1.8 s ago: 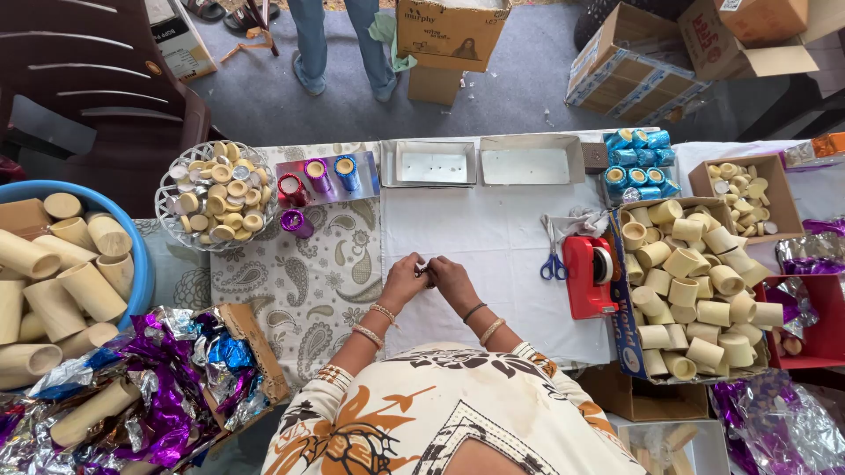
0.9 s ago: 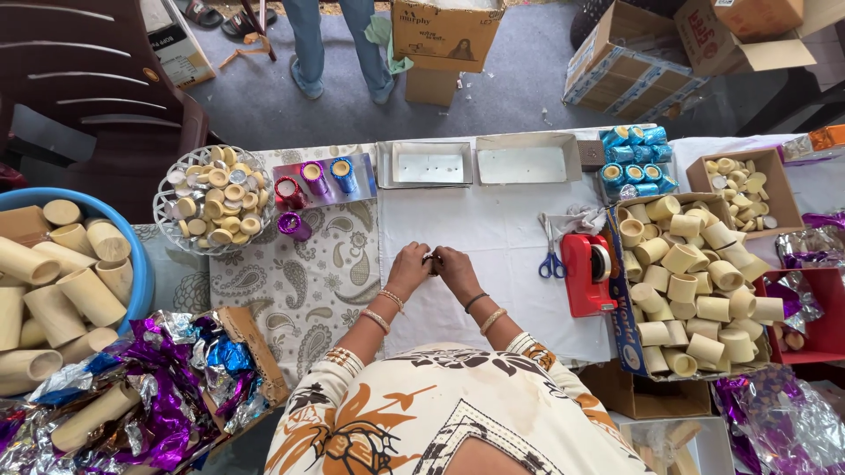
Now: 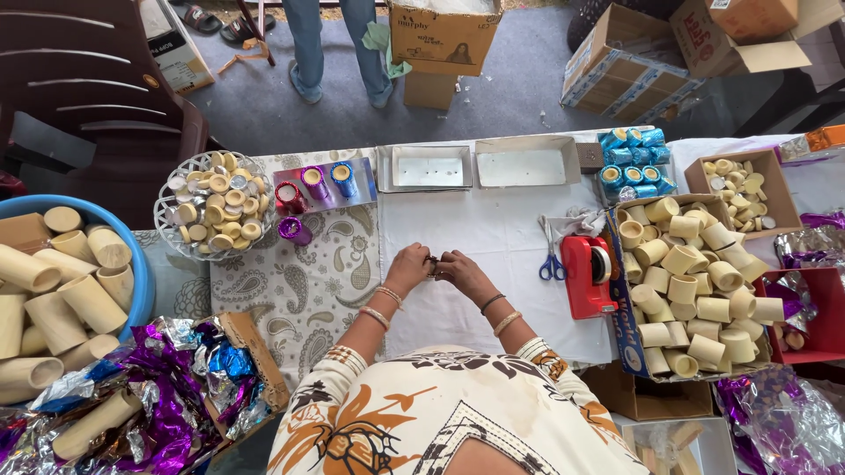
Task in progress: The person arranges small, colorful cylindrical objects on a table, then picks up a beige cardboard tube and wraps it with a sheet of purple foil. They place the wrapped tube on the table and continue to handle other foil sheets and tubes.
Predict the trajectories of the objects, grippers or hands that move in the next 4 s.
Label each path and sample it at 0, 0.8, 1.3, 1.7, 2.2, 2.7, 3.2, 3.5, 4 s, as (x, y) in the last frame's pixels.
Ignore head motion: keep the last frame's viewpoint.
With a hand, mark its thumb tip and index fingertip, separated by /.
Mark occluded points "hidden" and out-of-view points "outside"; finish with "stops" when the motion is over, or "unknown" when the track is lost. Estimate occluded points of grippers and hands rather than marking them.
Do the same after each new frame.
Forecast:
left hand: (427, 259)/(426, 257) (434, 253)/(432, 252) (430, 256)/(422, 258) (434, 260)/(430, 258) (433, 259)/(430, 257) (350, 241)/(351, 239) (241, 205)/(236, 203) (242, 202)/(232, 197) (406, 264)/(405, 242)
right hand: (437, 277)/(436, 273) (439, 252)/(437, 243) (437, 253)/(439, 252) (436, 258)/(442, 253) (434, 258)/(439, 253) (435, 256)/(438, 252) (437, 256)/(440, 254) (438, 252)/(441, 250) (433, 250)/(435, 245)

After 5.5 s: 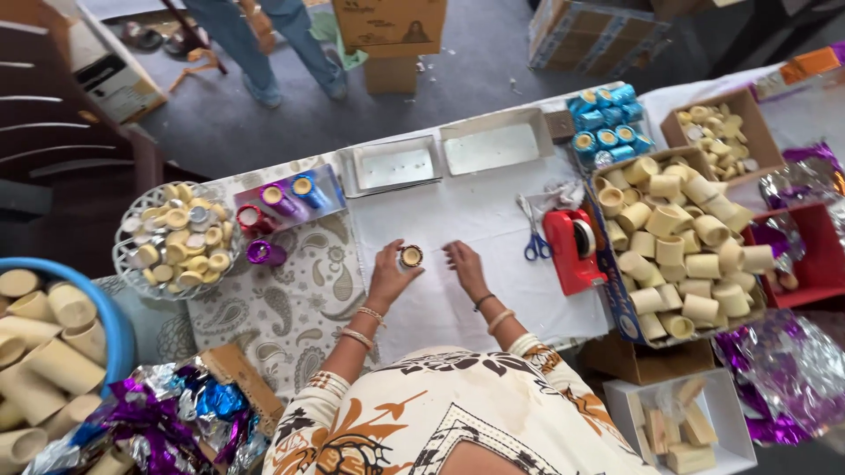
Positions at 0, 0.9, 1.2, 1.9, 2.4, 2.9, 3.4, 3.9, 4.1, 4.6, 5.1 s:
brown foil-wrapped tube: (409, 259) (345, 244) (302, 224) (298, 212) (295, 217) (295, 217) (295, 217) (295, 217) (295, 217) (294, 216) (342, 229)
purple foil-wrapped tube: (265, 252) (265, 252) (265, 252) (265, 252) (265, 252) (254, 263) (228, 274) (228, 263) stops
round beige cap: (412, 255) (345, 240) (300, 221) (296, 208) (291, 213) (291, 213) (291, 213) (291, 213) (291, 213) (290, 212) (339, 224)
shiny rectangular lid: (292, 202) (292, 202) (292, 202) (292, 202) (292, 202) (292, 202) (292, 202) (291, 214) (294, 214) (290, 211) (333, 222)
red foil-wrapped tube: (253, 220) (253, 220) (253, 220) (253, 220) (253, 220) (253, 220) (253, 220) (253, 220) (253, 220) (253, 231) (292, 236)
purple foil-wrapped tube: (280, 202) (280, 202) (280, 202) (280, 202) (280, 202) (280, 202) (280, 202) (280, 202) (280, 202) (275, 210) (324, 216)
blue foil-wrapped tube: (309, 193) (309, 193) (309, 193) (309, 193) (309, 193) (309, 193) (309, 193) (309, 193) (309, 193) (308, 196) (361, 209)
left hand: (419, 268)/(401, 241) (361, 249)/(337, 227) (316, 228)/(290, 211) (311, 214)/(281, 196) (308, 249)/(304, 241) (277, 263)/(246, 251) (265, 272)/(237, 263) (295, 250)/(299, 243) (293, 248)/(298, 240) (300, 244)/(303, 236) (331, 259)/(331, 250)
right hand: (450, 244)/(444, 249) (459, 283)/(460, 267) (460, 284)/(461, 268) (458, 285)/(459, 269) (389, 251)/(384, 243) (339, 228)/(336, 227) (341, 233)/(336, 231) (337, 189)/(331, 185) (333, 181)/(324, 181) (326, 174)/(322, 173) (373, 191)/(376, 191)

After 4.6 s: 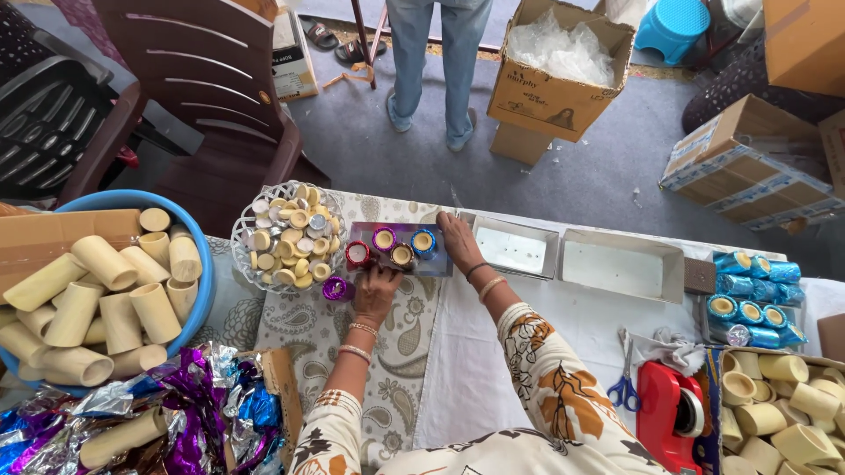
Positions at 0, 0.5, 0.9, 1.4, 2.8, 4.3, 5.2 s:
brown foil-wrapped tube: (401, 257) (443, 292) (495, 339) (520, 354) (420, 262) (410, 246) (419, 245)
round beige cap: (401, 255) (446, 290) (501, 338) (526, 355) (421, 260) (411, 243) (419, 243)
shiny rectangular lid: (399, 249) (437, 281) (489, 327) (512, 342) (413, 252) (409, 238) (417, 236)
red foil-wrapped tube: (358, 255) (394, 278) (451, 320) (478, 328) (378, 246) (371, 240) hidden
purple foil-wrapped tube: (384, 241) (431, 270) (485, 318) (513, 332) (409, 244) (397, 230) (407, 226)
blue foil-wrapped tube: (422, 244) (472, 284) (527, 335) (553, 354) (448, 254) (433, 237) (442, 235)
shallow silver box tray: (396, 226) (396, 226) (396, 226) (417, 282) (410, 319) stops
left hand: (392, 281)/(398, 274) (419, 313)/(422, 305) (407, 305)/(405, 297) (406, 303)/(410, 300) (381, 264)/(365, 252) (386, 249)/(374, 239) (402, 234)/(408, 217)
right hand: (444, 225)/(441, 223) (485, 263)/(487, 263) (536, 317)/(538, 315) (563, 341)/(564, 339) (463, 241)/(460, 230) (500, 282)/(499, 275) (440, 247)/(440, 217)

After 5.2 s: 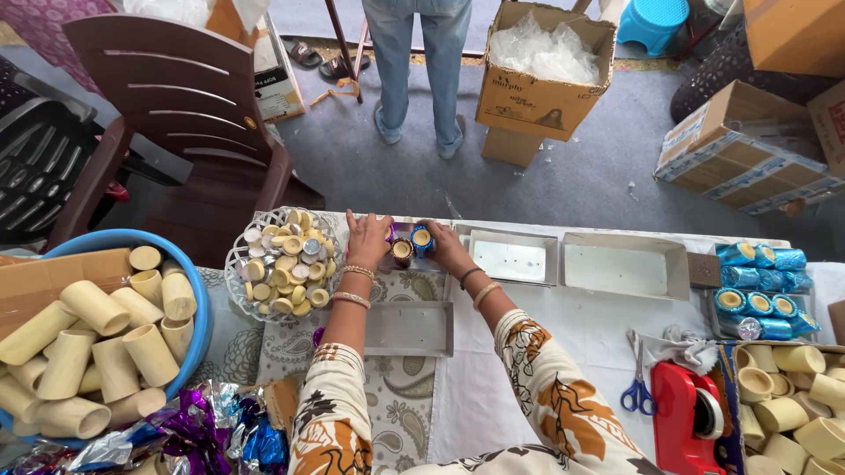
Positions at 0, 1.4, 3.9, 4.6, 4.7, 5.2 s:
brown foil-wrapped tube: (401, 252) (393, 249) (370, 242) stops
round beige cap: (401, 249) (393, 246) (368, 238) stops
shiny rectangular lid: (399, 243) (402, 242) (380, 236) stops
purple foil-wrapped tube: (388, 234) (374, 227) (355, 224) stops
blue foil-wrapped tube: (421, 240) (409, 235) (389, 228) stops
shallow silver box tray: (400, 329) (400, 329) (400, 329) (392, 340) (411, 344) (616, 267)
left hand: (384, 242)/(389, 224) (400, 259)/(384, 237) outside (403, 443)/(394, 441) (388, 436)/(383, 433) (358, 402)/(353, 400)
right hand: (423, 252)/(420, 222) (409, 248)/(413, 220) (614, 352)/(615, 341) (439, 346)/(441, 322) (467, 342)/(465, 330) (672, 293)/(681, 272)

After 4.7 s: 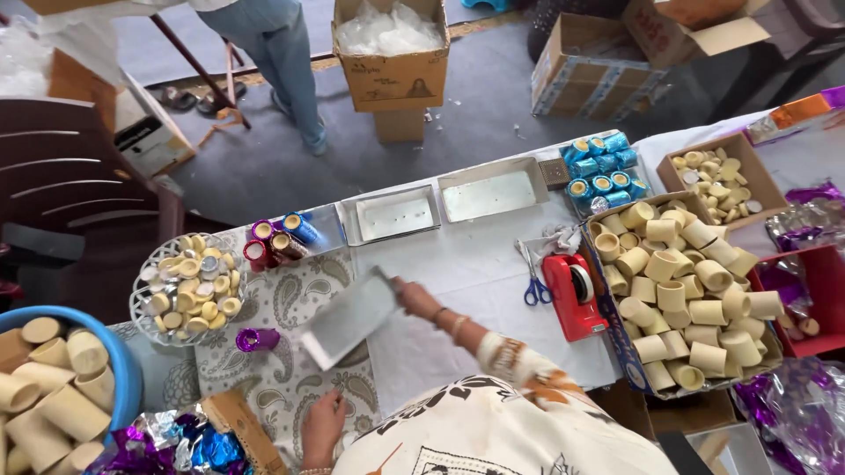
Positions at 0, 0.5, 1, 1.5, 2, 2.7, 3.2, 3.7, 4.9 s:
purple foil-wrapped tube: (257, 340) (257, 340) (257, 340) (286, 331) (397, 319) (404, 318) stops
shallow silver box tray: (350, 318) (497, 191) (488, 190) stops
left hand: (345, 399)/(341, 399) (306, 377)/(302, 378) (266, 372)/(229, 365) (296, 329)/(271, 322) (410, 325)/(392, 307) (398, 320)/(395, 315) (400, 321)/(396, 323) (400, 314)/(396, 313) (369, 332)/(363, 320)
right hand: (403, 301)/(398, 292) (550, 197)/(549, 177) (535, 194)/(542, 181) (483, 259)/(478, 257) (404, 329)/(395, 321) (405, 324)/(404, 311) (403, 321)/(405, 315) (405, 315)/(404, 303) (413, 335)/(410, 325)

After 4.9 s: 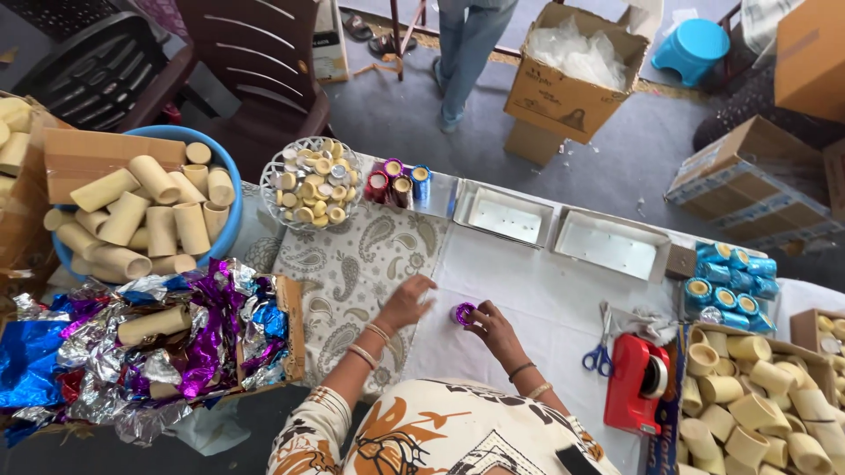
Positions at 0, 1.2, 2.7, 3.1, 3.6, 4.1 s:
purple foil-wrapped tube: (463, 314) (463, 308) (466, 302) (461, 310) (459, 218) (443, 183)
round beige cap: hidden hidden (465, 302) (462, 308) (465, 217) (446, 181)
left hand: (432, 301)/(433, 289) (341, 167)/(338, 147) (458, 320)/(462, 295) (432, 300)/(431, 284) (423, 313)/(422, 282) (424, 314)/(423, 286)
right hand: (466, 326)/(469, 317) (464, 327)/(469, 311) (471, 303)/(479, 296) (453, 320)/(464, 295) (451, 224)/(466, 206) (435, 189)/(451, 171)

